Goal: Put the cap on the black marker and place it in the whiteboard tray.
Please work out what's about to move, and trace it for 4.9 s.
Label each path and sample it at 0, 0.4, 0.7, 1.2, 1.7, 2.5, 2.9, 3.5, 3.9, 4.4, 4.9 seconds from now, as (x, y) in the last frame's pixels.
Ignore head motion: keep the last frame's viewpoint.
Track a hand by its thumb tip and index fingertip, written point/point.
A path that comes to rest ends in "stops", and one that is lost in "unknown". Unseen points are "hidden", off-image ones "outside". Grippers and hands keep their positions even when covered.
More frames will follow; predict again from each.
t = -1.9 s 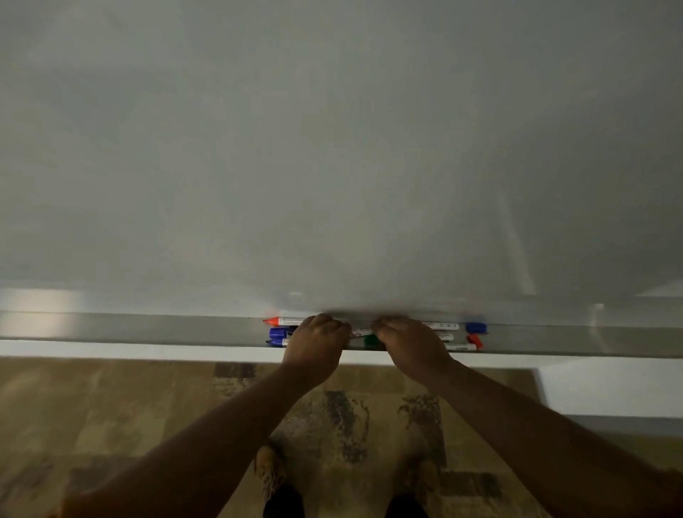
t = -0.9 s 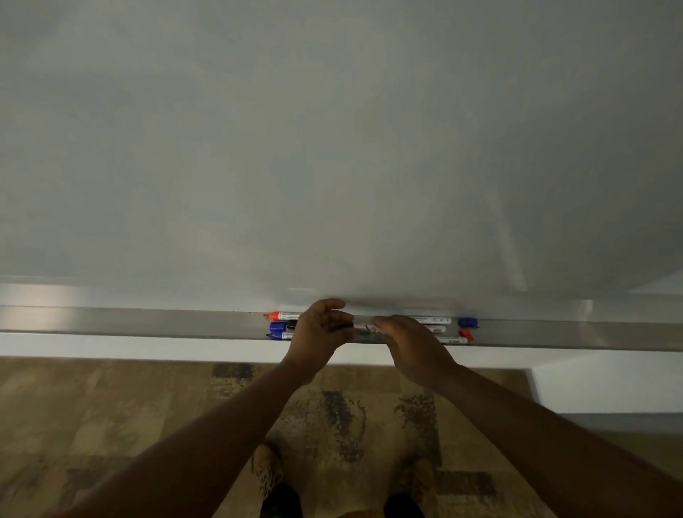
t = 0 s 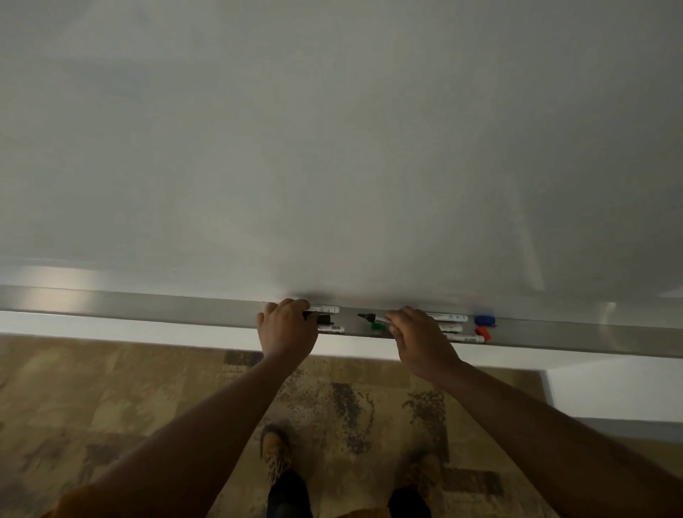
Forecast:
black marker cap: hidden hidden hidden hidden hidden (329, 319) (329, 320) (341, 310) (357, 300) (380, 313) (363, 314)
black marker cap: (324, 319) (324, 319) (324, 319) (337, 320) (346, 319) stops
left hand: (309, 312)/(308, 308) (306, 314)/(316, 317) (309, 313)/(317, 313) (314, 317)/(325, 314) (313, 324)/(329, 317) (312, 327)/(328, 320) (311, 324)/(329, 319) (335, 311)/(342, 304) (345, 300)/(357, 292) (376, 315)/(376, 309) (374, 322)/(374, 319)
right hand: (395, 327)/(387, 316) (395, 325)/(388, 313) (397, 325)/(388, 313) (399, 326)/(389, 315) (398, 323)/(389, 314) (398, 327)/(389, 316) (397, 325)/(389, 314) (398, 325)/(387, 308) (400, 319)/(387, 302) (365, 328)/(395, 325) (342, 321)/(388, 331)

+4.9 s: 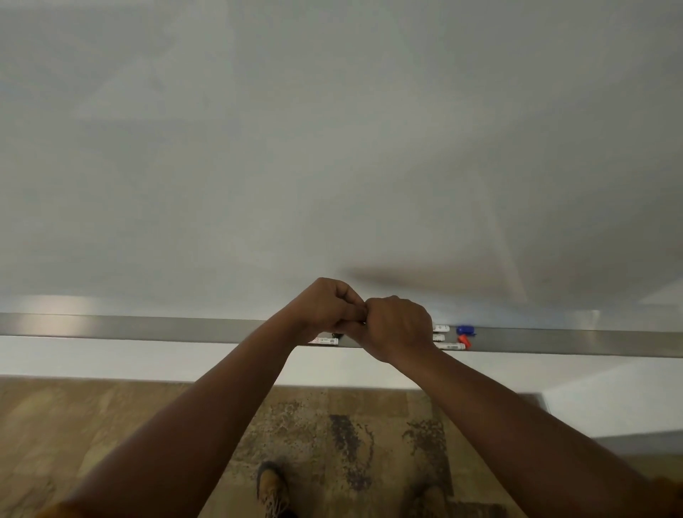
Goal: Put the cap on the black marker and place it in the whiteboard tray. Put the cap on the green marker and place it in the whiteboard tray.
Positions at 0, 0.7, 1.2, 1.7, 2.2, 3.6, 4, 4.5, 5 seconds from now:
black marker with white barrel: (366, 322) (353, 327) (343, 323) (356, 326) stops
black marker cap: (353, 321) (335, 326) (327, 321) (323, 328) stops
black marker with white barrel: (439, 337) (439, 337) (439, 337) (439, 337) (439, 337) (405, 339) (394, 329) (375, 313) (369, 306)
black marker cap: (337, 335) (337, 335) (337, 335) hidden hidden (357, 336) (351, 332) (353, 309) (357, 301)
left hand: (361, 321)/(361, 319) (331, 324)/(331, 320) (330, 331)/(325, 330) (340, 329)/(332, 342) (340, 330)/(339, 329) (361, 334)/(365, 330) (353, 331)/(357, 325) (343, 306)/(353, 300) (353, 300)/(361, 299)
right hand: (333, 320)/(373, 331) (375, 336)/(357, 320) (365, 333)/(358, 332) (361, 333)/(361, 336) (361, 342)/(362, 337) (411, 340)/(410, 347) (401, 340)/(392, 340) (375, 316)/(370, 311) (357, 314)/(361, 291)

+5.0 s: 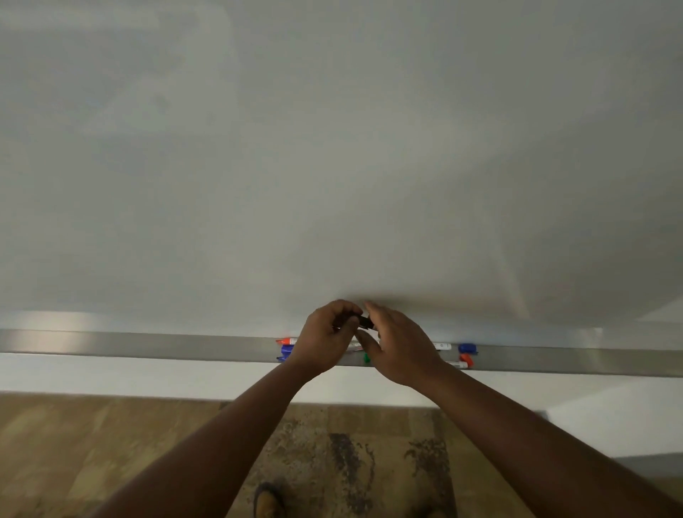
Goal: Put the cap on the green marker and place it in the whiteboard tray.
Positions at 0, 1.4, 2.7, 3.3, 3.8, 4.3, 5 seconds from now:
black marker with white barrel: (370, 325) (366, 343) hidden hidden (377, 354) stops
black marker cap: (357, 319) (347, 343) hidden hidden hidden hidden (346, 357)
green marker: (440, 346) (440, 346) (440, 346) (440, 346) (440, 346) (414, 344) (381, 310)
green marker cap: (367, 359) (367, 359) hidden hidden (378, 347) (375, 346) (338, 306)
left hand: (354, 320)/(362, 318) (342, 349)/(343, 344) (364, 355)/(369, 360) (363, 359)/(370, 362) (368, 347)/(377, 342) (368, 346)/(376, 340) (328, 302)/(343, 303)
right hand: (358, 333)/(361, 310) (384, 350)/(373, 341) (382, 363)/(379, 367) (371, 360)/(368, 361) (430, 364)/(423, 358) (428, 356)/(425, 360) (384, 322)/(380, 310)

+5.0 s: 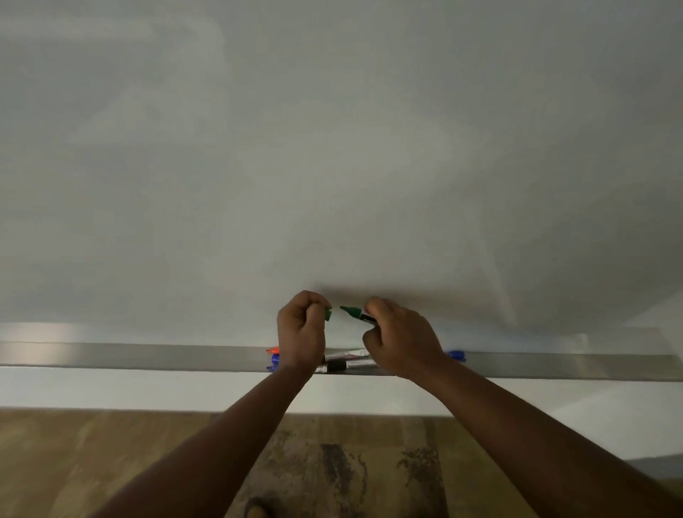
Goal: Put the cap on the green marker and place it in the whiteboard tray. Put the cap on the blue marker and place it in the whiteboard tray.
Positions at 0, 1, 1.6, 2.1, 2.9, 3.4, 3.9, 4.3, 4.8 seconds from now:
green marker: (369, 318) (356, 324) (370, 340) (379, 349) (423, 360) stops
green marker cap: (328, 314) (350, 322) (360, 338) (367, 349) (399, 357) hidden hidden hidden hidden
blue marker with white barrel: (412, 349) (412, 349) (412, 349) (412, 349) (412, 349) (412, 349) (412, 349) (412, 349) (450, 332)
left hand: (317, 310)/(332, 311) (343, 322)/(346, 323) (337, 333)/(337, 333) (357, 353)/(361, 349) (375, 364)/(380, 371) (399, 366)/(405, 376) (409, 362)/(418, 366) (406, 365)/(416, 364) (400, 368)/(412, 360)
right hand: (373, 329)/(369, 318) (331, 334)/(357, 331) (316, 338)/(352, 339) (393, 359)/(378, 346) (430, 381)/(423, 367) (460, 373)/(453, 372) (458, 369)/(446, 364) (460, 367)/(450, 368) (461, 376)/(448, 366)

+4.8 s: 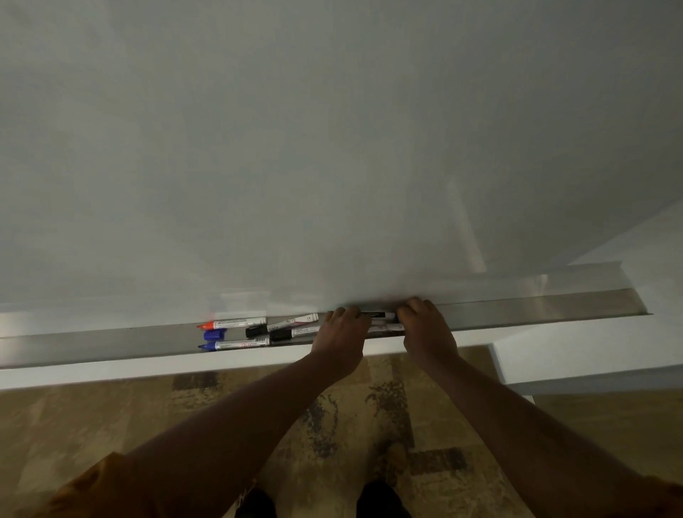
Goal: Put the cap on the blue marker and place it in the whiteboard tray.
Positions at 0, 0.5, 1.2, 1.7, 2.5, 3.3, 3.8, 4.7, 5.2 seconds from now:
blue marker with white barrel: (385, 328) (325, 316) (269, 318) (289, 315) hidden hidden hidden (364, 340) (364, 340)
blue marker cap: hidden (327, 306) (255, 308) (255, 305) hidden hidden hidden (337, 342) (337, 342)
left hand: (351, 334)/(365, 323) (312, 324)/(327, 316) (260, 316)/(267, 324) (246, 303)/(253, 300) (262, 321)/(266, 319) (277, 332)/(281, 330) (299, 335)/(290, 335) (291, 336)/(296, 341) (287, 340)/(295, 347)
right hand: (418, 335)/(404, 326) (337, 320)/(323, 301) (281, 325)/(262, 293) (280, 313)/(284, 324) (225, 336)/(278, 316) (249, 341)/(296, 331) (282, 344)/(313, 339) (370, 342)/(357, 331) (396, 331)/(393, 328)

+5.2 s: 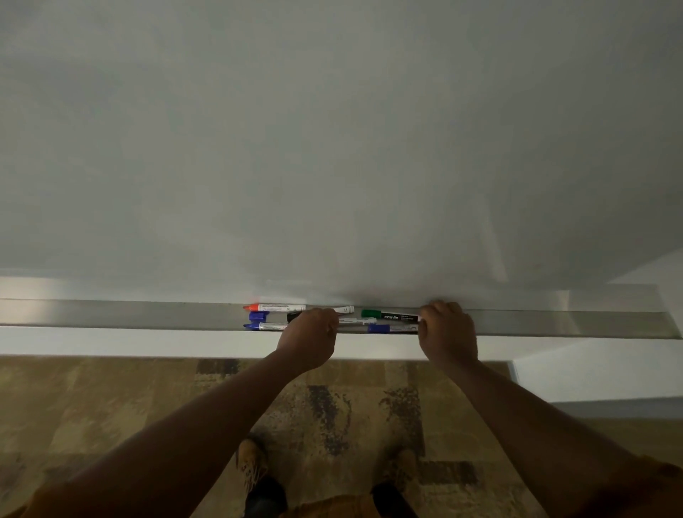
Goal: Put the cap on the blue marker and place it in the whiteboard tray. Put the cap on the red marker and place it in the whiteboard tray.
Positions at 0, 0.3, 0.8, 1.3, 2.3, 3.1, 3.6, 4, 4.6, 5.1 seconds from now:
red marker: (275, 308) (275, 308) (275, 308) (275, 308) hidden hidden (304, 290) (316, 293) (338, 306) (341, 306)
red marker cap: hidden hidden hidden hidden hidden (330, 313) (312, 286) (308, 296) (300, 276) (302, 274)
left hand: (328, 325)/(335, 333) (330, 327)/(337, 335) (323, 328)/(329, 335) (323, 324)/(328, 331) (260, 335)/(264, 334) (262, 325)/(269, 322) (313, 294)/(317, 282) (320, 290)/(314, 296) (313, 274)/(315, 270) (312, 273)/(315, 270)
right hand: (429, 329)/(425, 326) (441, 326)/(438, 328) (439, 333)/(431, 329) (441, 325)/(440, 322) (341, 317)/(331, 311) (343, 316)/(332, 304) (331, 278)/(328, 267) (326, 290)/(328, 273) (335, 301)/(319, 289) (322, 295)/(326, 298)

